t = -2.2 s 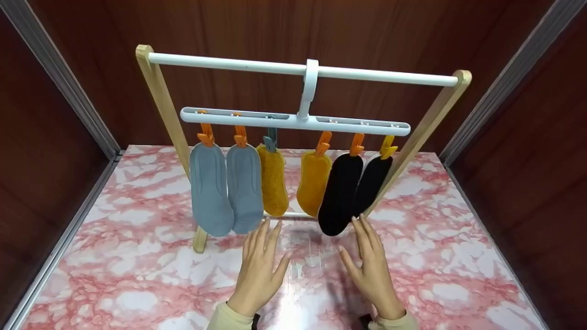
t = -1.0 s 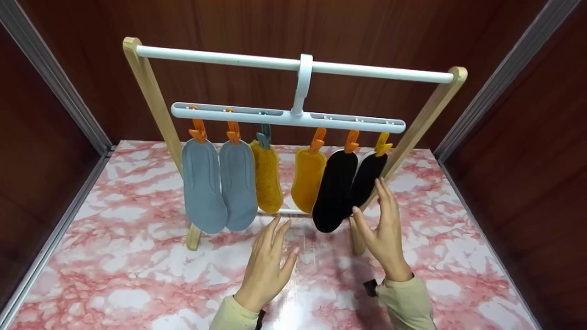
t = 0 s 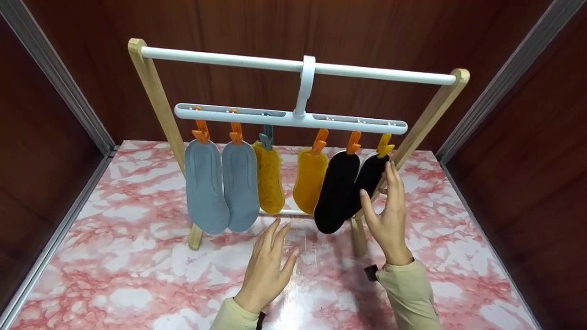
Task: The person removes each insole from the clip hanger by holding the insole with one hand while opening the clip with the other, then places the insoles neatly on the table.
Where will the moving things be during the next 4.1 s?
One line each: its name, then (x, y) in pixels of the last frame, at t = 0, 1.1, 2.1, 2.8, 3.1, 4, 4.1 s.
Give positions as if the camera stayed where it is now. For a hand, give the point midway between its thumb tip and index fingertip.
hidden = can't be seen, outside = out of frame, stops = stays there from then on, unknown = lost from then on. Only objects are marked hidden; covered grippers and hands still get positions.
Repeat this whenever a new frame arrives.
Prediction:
black insole: (369, 181) (360, 190) (364, 195) (367, 193) stops
left hand: (299, 234) (300, 234) (305, 233) (316, 228) (324, 221) (357, 191) (364, 186)
right hand: (380, 175) (382, 167) (374, 193) (372, 200) stops

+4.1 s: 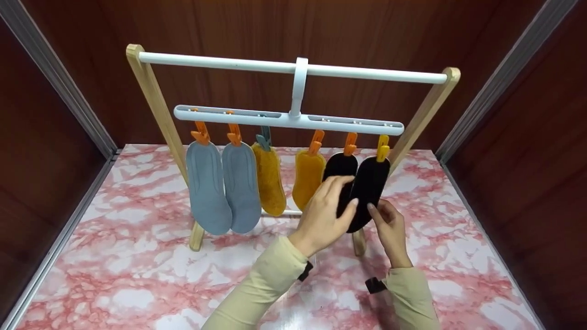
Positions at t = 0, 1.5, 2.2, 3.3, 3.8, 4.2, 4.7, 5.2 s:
black insole: (367, 192) (370, 210) (370, 209) (378, 203) (379, 205) (379, 207) stops
left hand: (360, 185) (392, 145) (395, 146) (396, 142) stops
right hand: (372, 200) (373, 204) (373, 205) (377, 209) (378, 214) (380, 217) stops

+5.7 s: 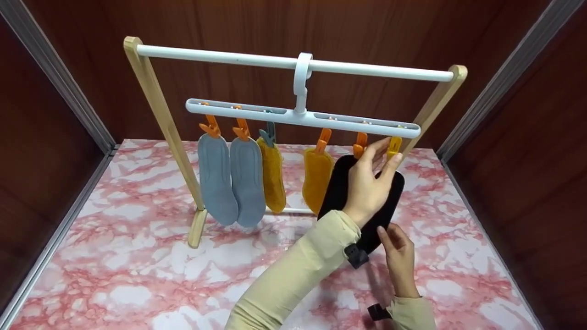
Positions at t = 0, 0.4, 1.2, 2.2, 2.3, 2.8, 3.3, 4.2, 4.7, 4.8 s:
black insole: (383, 211) (383, 219) (370, 232) (355, 255) (354, 256) (350, 265) (346, 270) (341, 276) stops
left hand: (400, 144) (400, 150) (388, 169) (362, 181) (362, 182) (365, 181) (364, 180) (358, 178) (354, 179) (353, 179)
right hand: (382, 223) (385, 229) (380, 240) (366, 258) (366, 258) (363, 260) (362, 264) (356, 268) stops

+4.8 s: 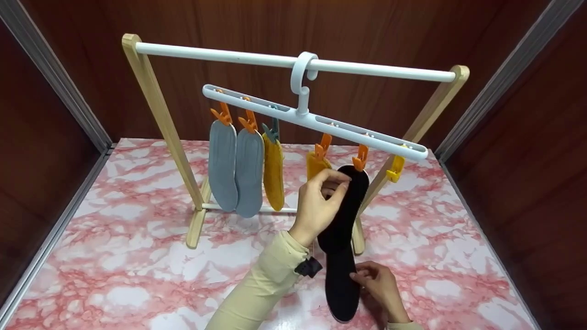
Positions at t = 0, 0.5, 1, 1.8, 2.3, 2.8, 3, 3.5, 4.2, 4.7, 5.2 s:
black insole: (341, 274) (350, 290) stops
left hand: (353, 179) (351, 177) (350, 177) (347, 173) (348, 169) (350, 166) (351, 163) (358, 158) (366, 150) (367, 148) (369, 147)
right hand: (356, 267) (359, 264) (357, 258) (354, 225) (344, 227) (345, 230) (346, 230) (346, 232) (345, 235) stops

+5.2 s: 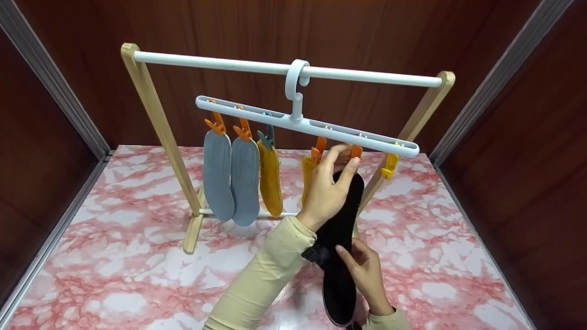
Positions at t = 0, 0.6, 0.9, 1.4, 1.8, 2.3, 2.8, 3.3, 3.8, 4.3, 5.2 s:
black insole: (342, 222) (342, 224) (343, 225) (342, 226) (342, 228) (342, 232) (344, 235) (347, 239) (347, 245) (345, 250) (341, 261)
left hand: (361, 151) (364, 150) (364, 149) (362, 149) (363, 151) (361, 151) (363, 154) (361, 161) (349, 167) (346, 168) (344, 170)
right hand: (341, 242) (342, 244) (342, 246) (343, 247) (343, 248) (344, 253) (346, 255) (351, 260) (353, 262) (353, 264) (353, 269)

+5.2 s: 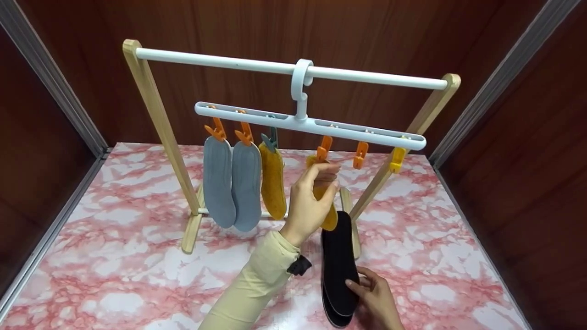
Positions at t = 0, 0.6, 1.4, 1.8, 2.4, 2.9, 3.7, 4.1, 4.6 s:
black insole: (339, 263) (337, 271) stops
left hand: (344, 172) (340, 173) (341, 173) (338, 171) (330, 170) (325, 170) (320, 169) stops
right hand: (352, 271) (349, 276) (355, 274) (354, 273) (349, 245) (341, 233) (334, 214) (330, 212) (329, 214)

